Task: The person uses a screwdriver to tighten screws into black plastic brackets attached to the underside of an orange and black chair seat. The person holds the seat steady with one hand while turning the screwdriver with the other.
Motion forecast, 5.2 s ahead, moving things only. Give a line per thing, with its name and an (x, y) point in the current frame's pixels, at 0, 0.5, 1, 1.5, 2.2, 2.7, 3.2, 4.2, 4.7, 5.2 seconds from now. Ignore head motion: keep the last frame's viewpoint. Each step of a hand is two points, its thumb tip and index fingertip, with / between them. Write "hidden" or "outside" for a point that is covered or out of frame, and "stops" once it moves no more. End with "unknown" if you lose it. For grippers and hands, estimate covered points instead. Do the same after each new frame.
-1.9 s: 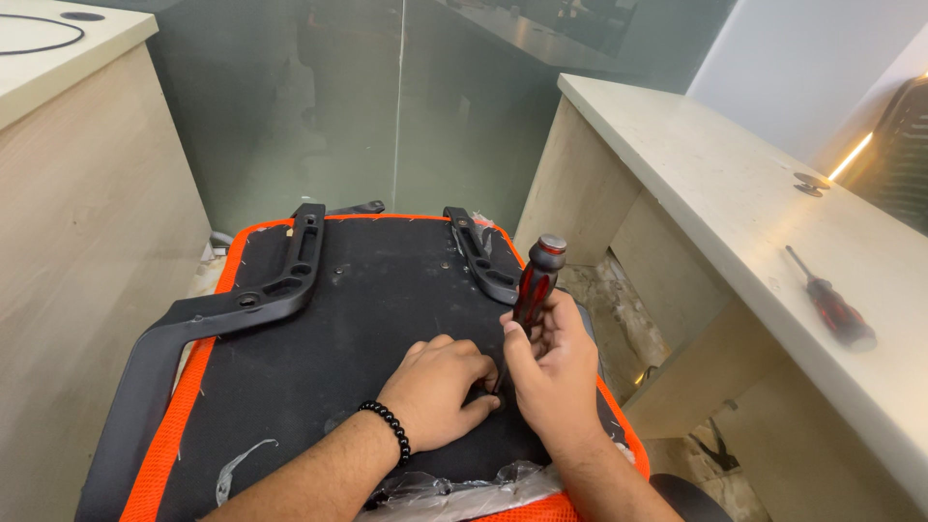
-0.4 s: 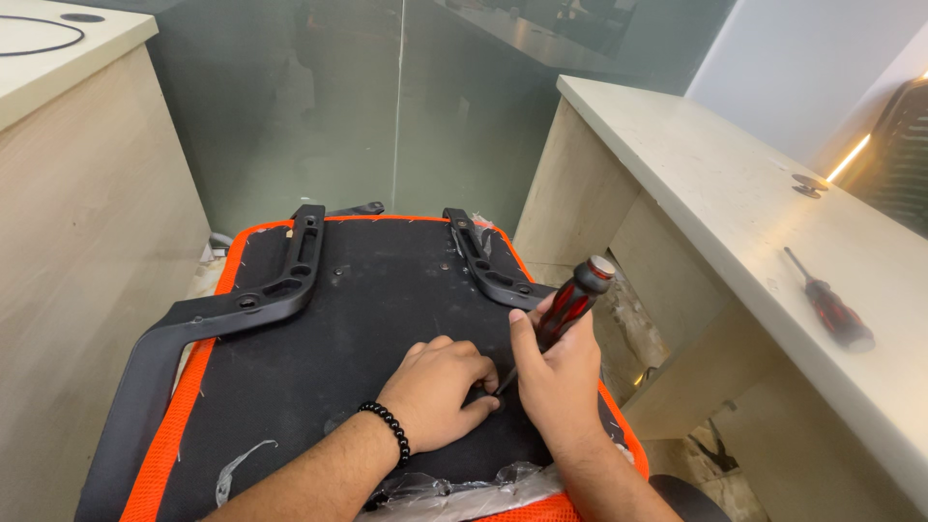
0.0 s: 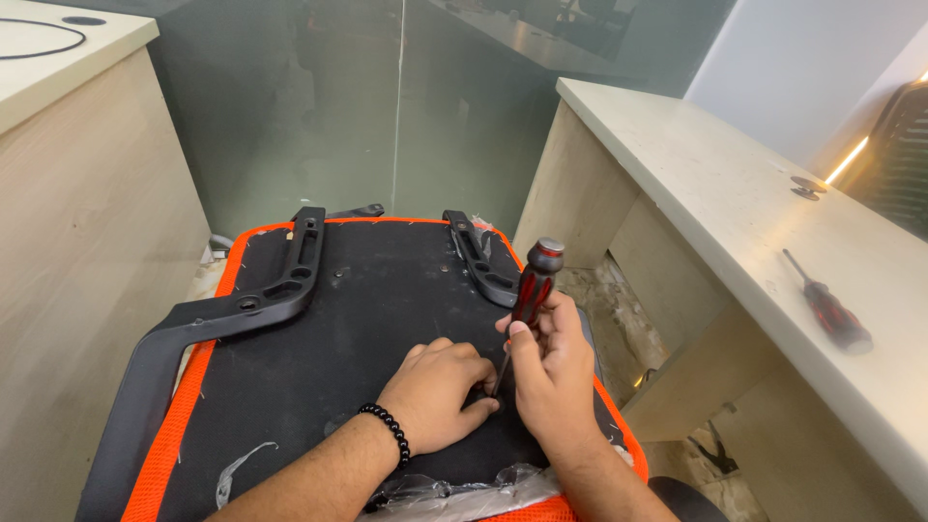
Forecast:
red and black screwdriver: (529, 300) (550, 306) (561, 322) (537, 309) (535, 308) (550, 305) (554, 311) (538, 305) (549, 304) (555, 306)
right hand: (517, 325)/(526, 297) (526, 317)/(532, 297) (525, 320)/(544, 305) (519, 324)/(525, 298) (527, 320)/(521, 302) (541, 318)/(531, 292) (527, 314)/(541, 305) (524, 320)/(524, 306) (543, 316)/(535, 295) (543, 312)/(542, 295)

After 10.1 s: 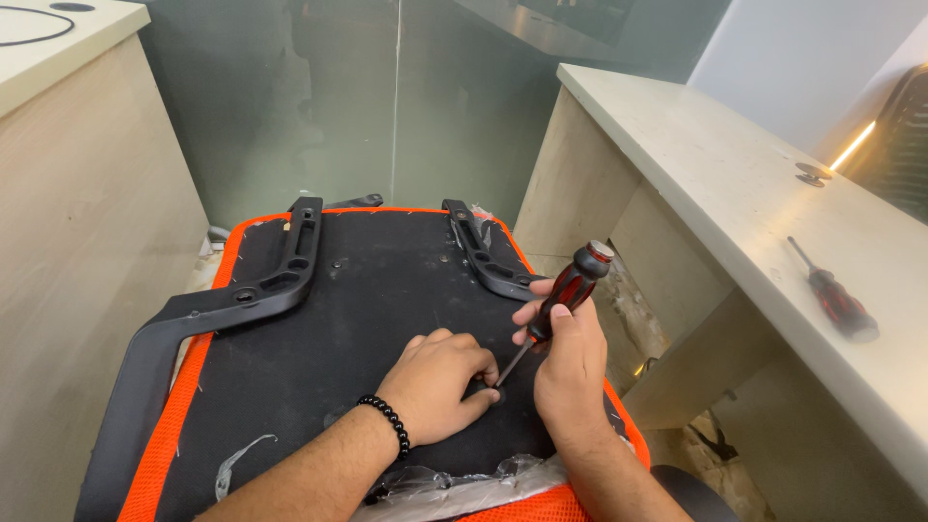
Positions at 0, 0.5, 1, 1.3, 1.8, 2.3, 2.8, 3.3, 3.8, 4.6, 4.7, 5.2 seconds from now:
red and black screwdriver: (560, 300) (566, 305) (561, 307) (555, 297) (557, 297) (551, 291) (554, 291) (564, 296) (566, 298) (534, 291) (553, 293) (560, 296)
right hand: (561, 303)/(536, 289) (553, 304)/(545, 294) (531, 303)/(541, 306) (559, 305)/(541, 285) (551, 303)/(540, 282) (541, 297)/(539, 278) (534, 294)/(539, 275) (555, 285)/(556, 278) (544, 286)/(562, 287) (524, 299)/(525, 283) (520, 293)/(541, 295) (536, 292)/(546, 292)

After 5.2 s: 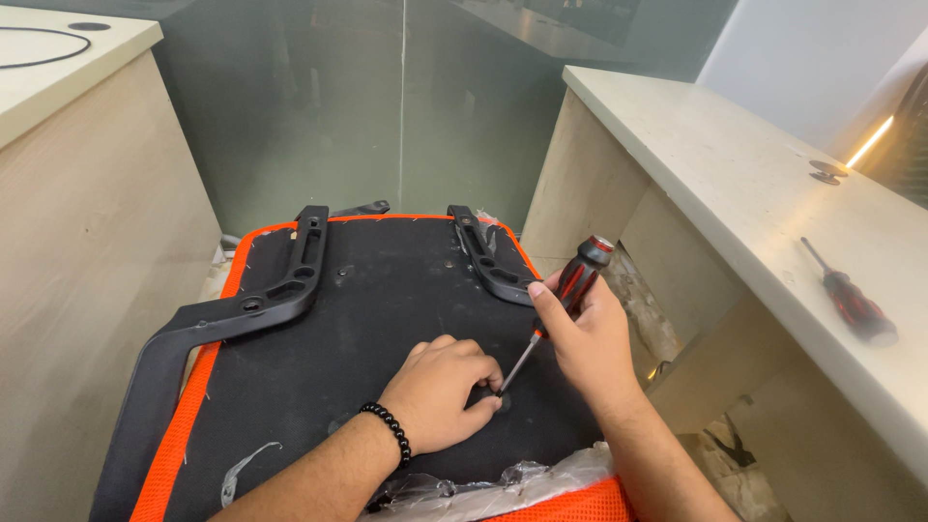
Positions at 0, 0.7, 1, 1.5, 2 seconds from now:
red and black screwdriver: (564, 297) (566, 308) (560, 306) (554, 304) (492, 302)
left hand: (494, 409)/(492, 394) (490, 408)/(487, 394) (441, 344)/(441, 340) unknown
right hand: (539, 293)/(550, 293) (540, 314)/(540, 289) (525, 312)/(537, 300) (534, 315)/(529, 295) (498, 325)/(497, 302)

